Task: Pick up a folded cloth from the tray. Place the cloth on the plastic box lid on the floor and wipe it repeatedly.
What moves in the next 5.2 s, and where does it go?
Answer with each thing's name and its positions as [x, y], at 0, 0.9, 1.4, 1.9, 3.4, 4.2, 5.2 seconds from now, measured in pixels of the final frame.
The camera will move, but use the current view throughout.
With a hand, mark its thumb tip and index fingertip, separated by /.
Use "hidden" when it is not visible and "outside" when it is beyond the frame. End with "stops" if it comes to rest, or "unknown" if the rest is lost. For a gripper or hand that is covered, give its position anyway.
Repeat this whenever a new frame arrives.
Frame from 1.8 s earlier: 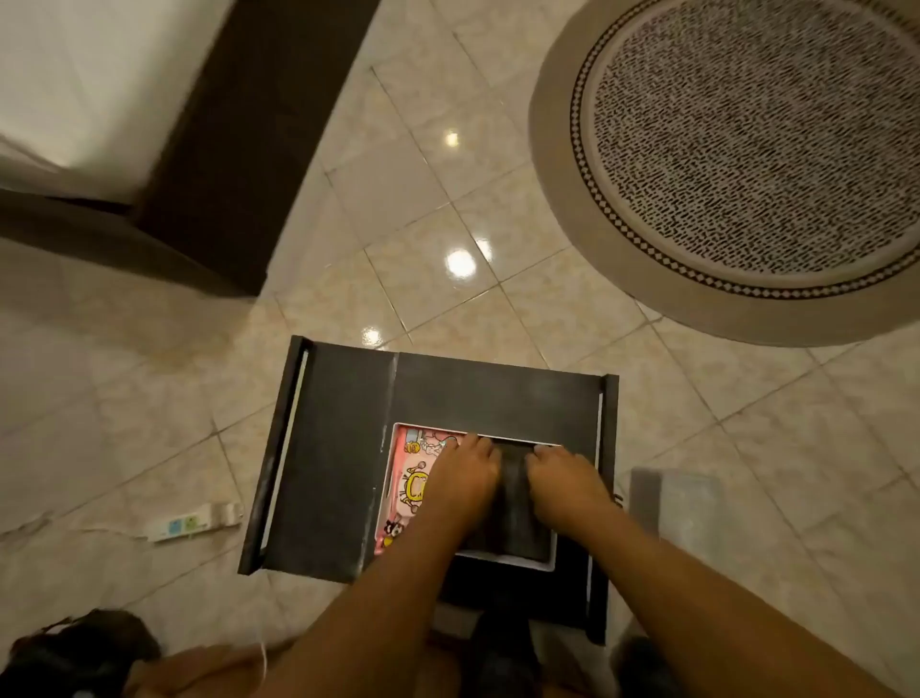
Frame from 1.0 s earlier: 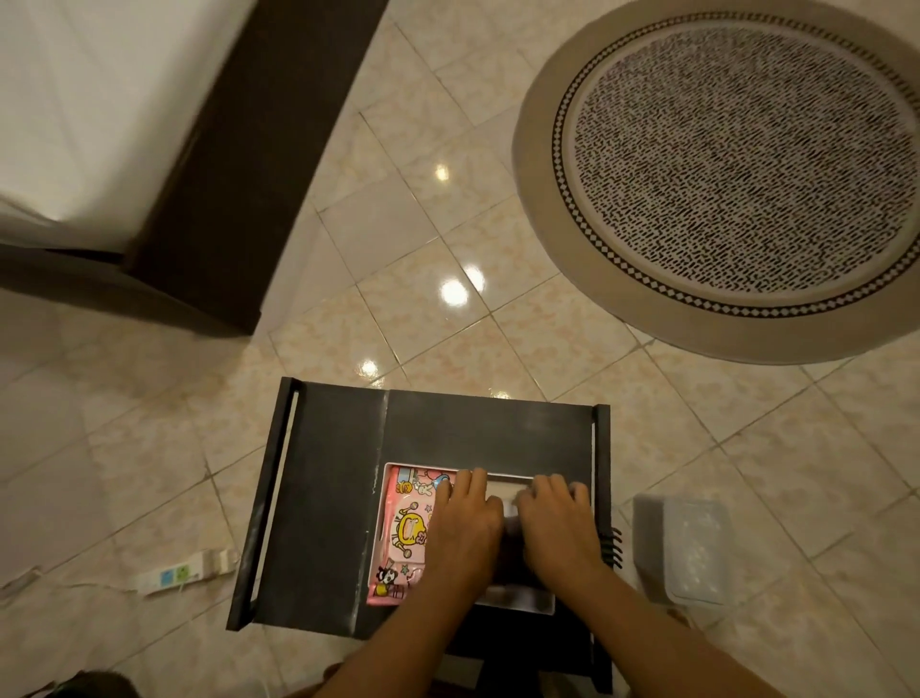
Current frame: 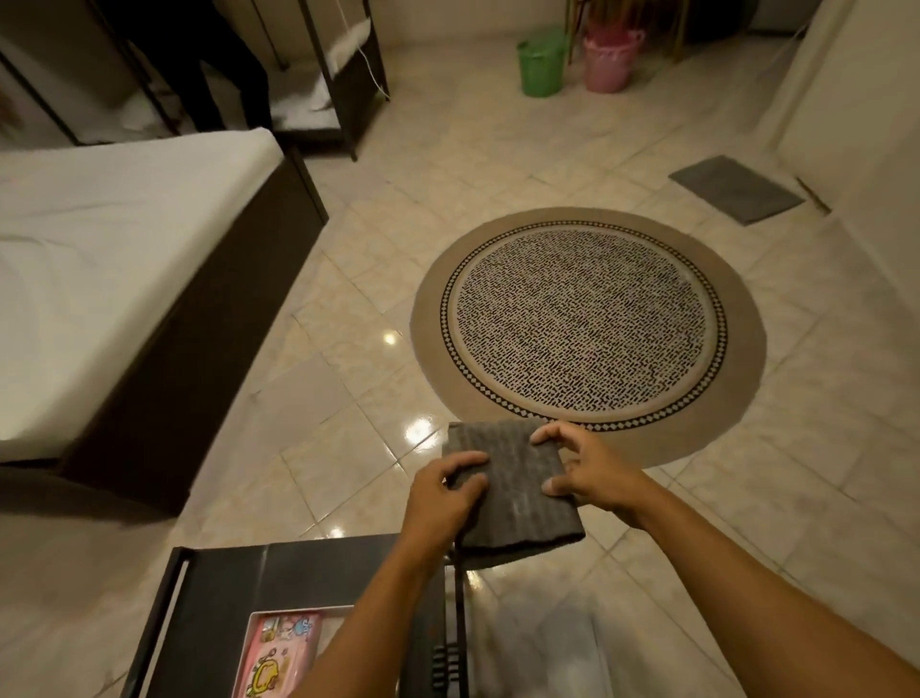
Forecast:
folded dark gray cloth: [512, 488] [556, 593] outside [569, 690] [529, 684] [527, 680] [523, 676]
left hand: [486, 474]/[492, 452] [550, 605]/[542, 568] outside/[565, 691] [565, 695]/[543, 641] [559, 677]/[546, 635] [553, 667]/[542, 627] [548, 664]/[538, 624]
right hand: [543, 490]/[531, 449] [583, 613]/[566, 557] outside/[585, 664] [597, 669]/[597, 620] [568, 678]/[562, 625] stops

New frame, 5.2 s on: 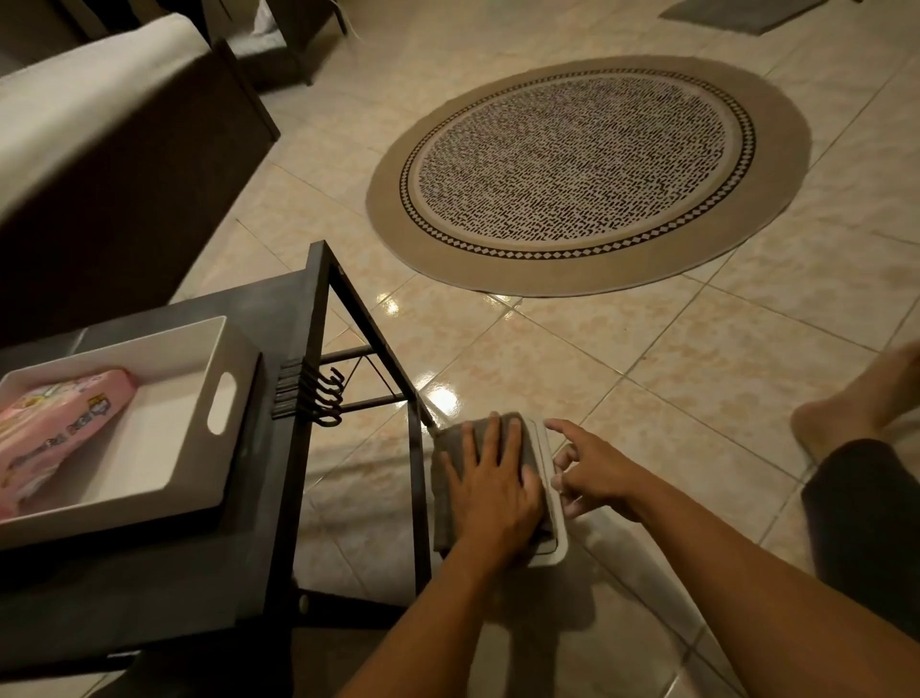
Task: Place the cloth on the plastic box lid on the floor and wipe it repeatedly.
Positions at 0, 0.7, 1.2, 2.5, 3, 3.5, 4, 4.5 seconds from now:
folded dark gray cloth: [492, 485] [490, 488] [490, 491] [501, 499] [498, 516] [504, 494] [502, 509] [503, 491]
left hand: [529, 461]/[510, 411] [526, 462]/[506, 413] [525, 469]/[498, 419] [545, 480]/[526, 430] [540, 502]/[507, 448] [547, 474]/[515, 424] [545, 491]/[516, 437] [547, 471]/[524, 422]

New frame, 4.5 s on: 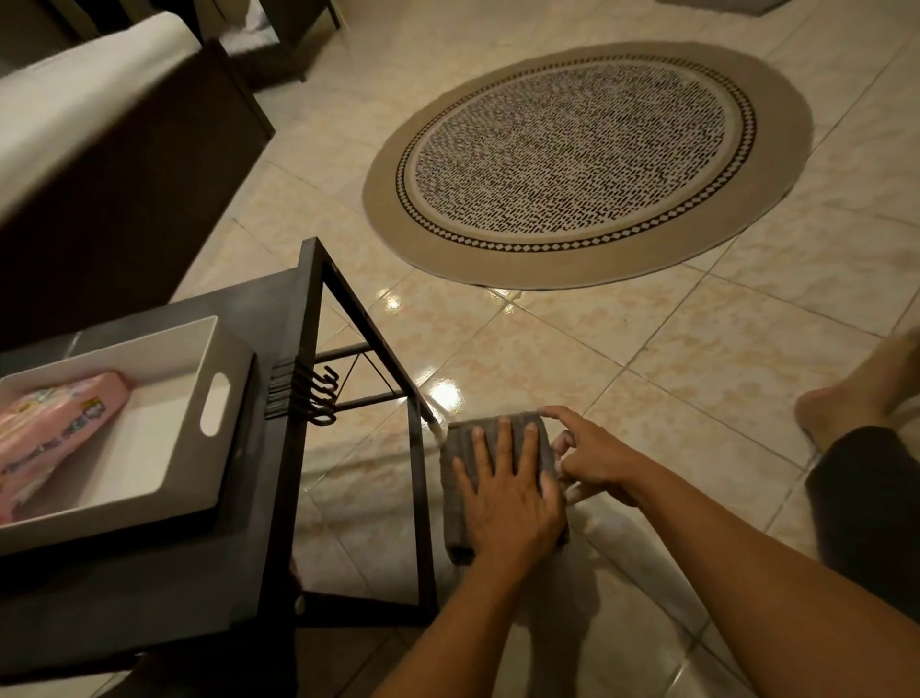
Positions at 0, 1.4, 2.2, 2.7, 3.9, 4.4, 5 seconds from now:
folded dark gray cloth: [503, 486] [489, 489] [504, 517] [507, 543] [498, 478] [495, 473] [489, 495]
left hand: [548, 466]/[524, 416] [527, 467]/[500, 420] [548, 493]/[521, 440] [555, 524]/[530, 464] [542, 453]/[527, 405] [531, 443]/[510, 396] [522, 466]/[492, 418]

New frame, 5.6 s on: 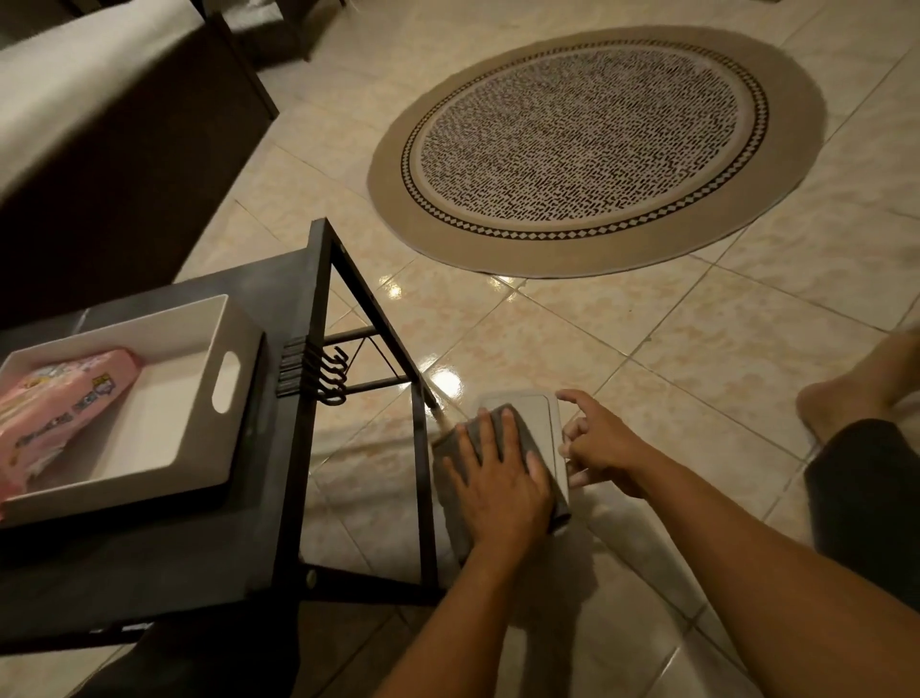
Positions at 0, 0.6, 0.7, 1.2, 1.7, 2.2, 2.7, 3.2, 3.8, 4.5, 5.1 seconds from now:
folded dark gray cloth: [499, 481] [504, 482] [506, 486] [525, 486] [512, 480] [533, 502] [525, 474] [488, 466] [514, 464] [520, 477] [497, 473]
translucent lidded plastic box: [523, 459] [518, 441] [519, 437] [544, 452] [545, 466] [523, 487] [526, 457] stops
left hand: [531, 449]/[498, 405] [550, 458]/[529, 406] [551, 463]/[532, 410] [569, 454]/[543, 405] [559, 453]/[537, 402] [582, 477]/[561, 422] [567, 445]/[547, 397] [523, 433]/[502, 391] [563, 440]/[550, 393] [582, 464]/[583, 416] [532, 439]/[509, 395]
right hand: [571, 457]/[553, 395] [558, 391]/[539, 370] [549, 386]/[527, 373] [598, 426]/[565, 390] [597, 459]/[561, 412] [598, 465]/[559, 420] [596, 460]/[566, 413] [597, 451]/[569, 405] stops

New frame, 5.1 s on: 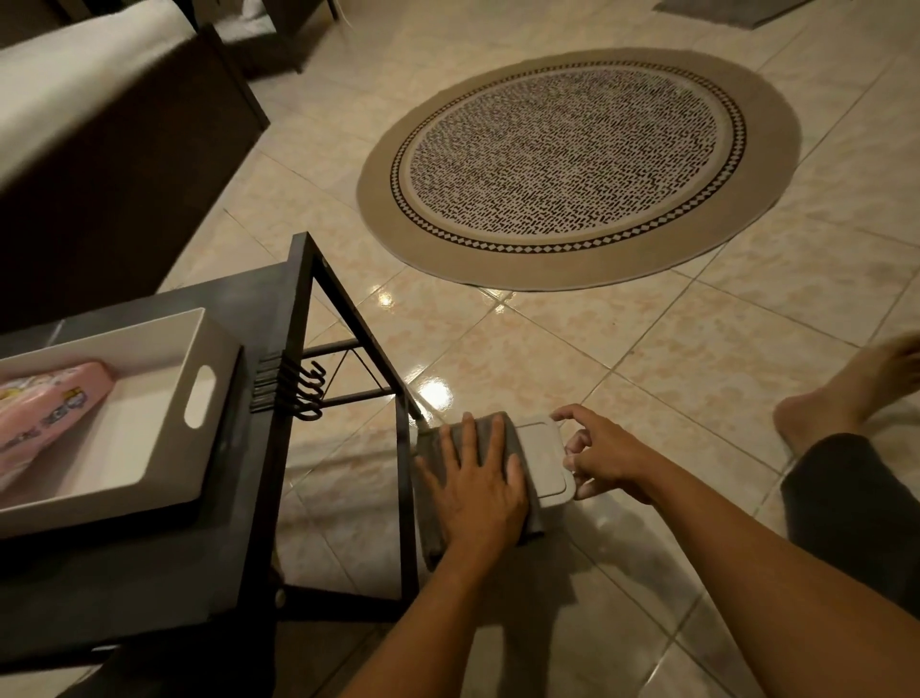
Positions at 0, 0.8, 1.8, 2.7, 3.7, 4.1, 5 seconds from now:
folded dark gray cloth: [477, 486] [504, 492] [463, 477] [469, 493] [471, 492] [472, 481] [499, 473]
left hand: [512, 453]/[490, 409] [551, 464]/[533, 417] [502, 446]/[488, 404] [502, 456]/[478, 413] [508, 465]/[486, 419] [506, 445]/[479, 404] [534, 437]/[507, 394]
right hand: [573, 464]/[549, 421] [569, 463]/[542, 420] [565, 464]/[543, 422] [562, 466]/[538, 422] [524, 419]/[509, 404] [536, 435]/[516, 413] [565, 460]/[528, 397]

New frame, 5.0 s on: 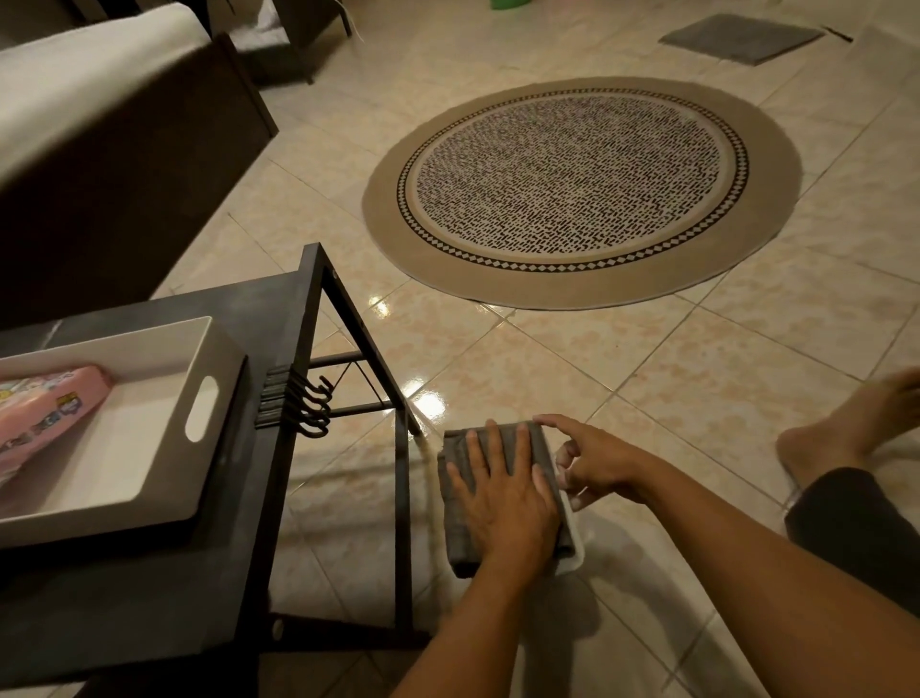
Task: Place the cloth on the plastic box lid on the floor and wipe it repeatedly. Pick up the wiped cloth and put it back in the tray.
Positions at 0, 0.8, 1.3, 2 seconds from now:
folded dark gray cloth: [503, 496] [512, 525] [522, 500] [512, 433]
left hand: [540, 461]/[513, 415] [552, 491]/[519, 442] [510, 461]/[437, 434] [492, 398]/[477, 397]
right hand: [571, 486]/[534, 419] [574, 489]/[546, 424] [582, 486]/[552, 420] [520, 367]/[519, 331]

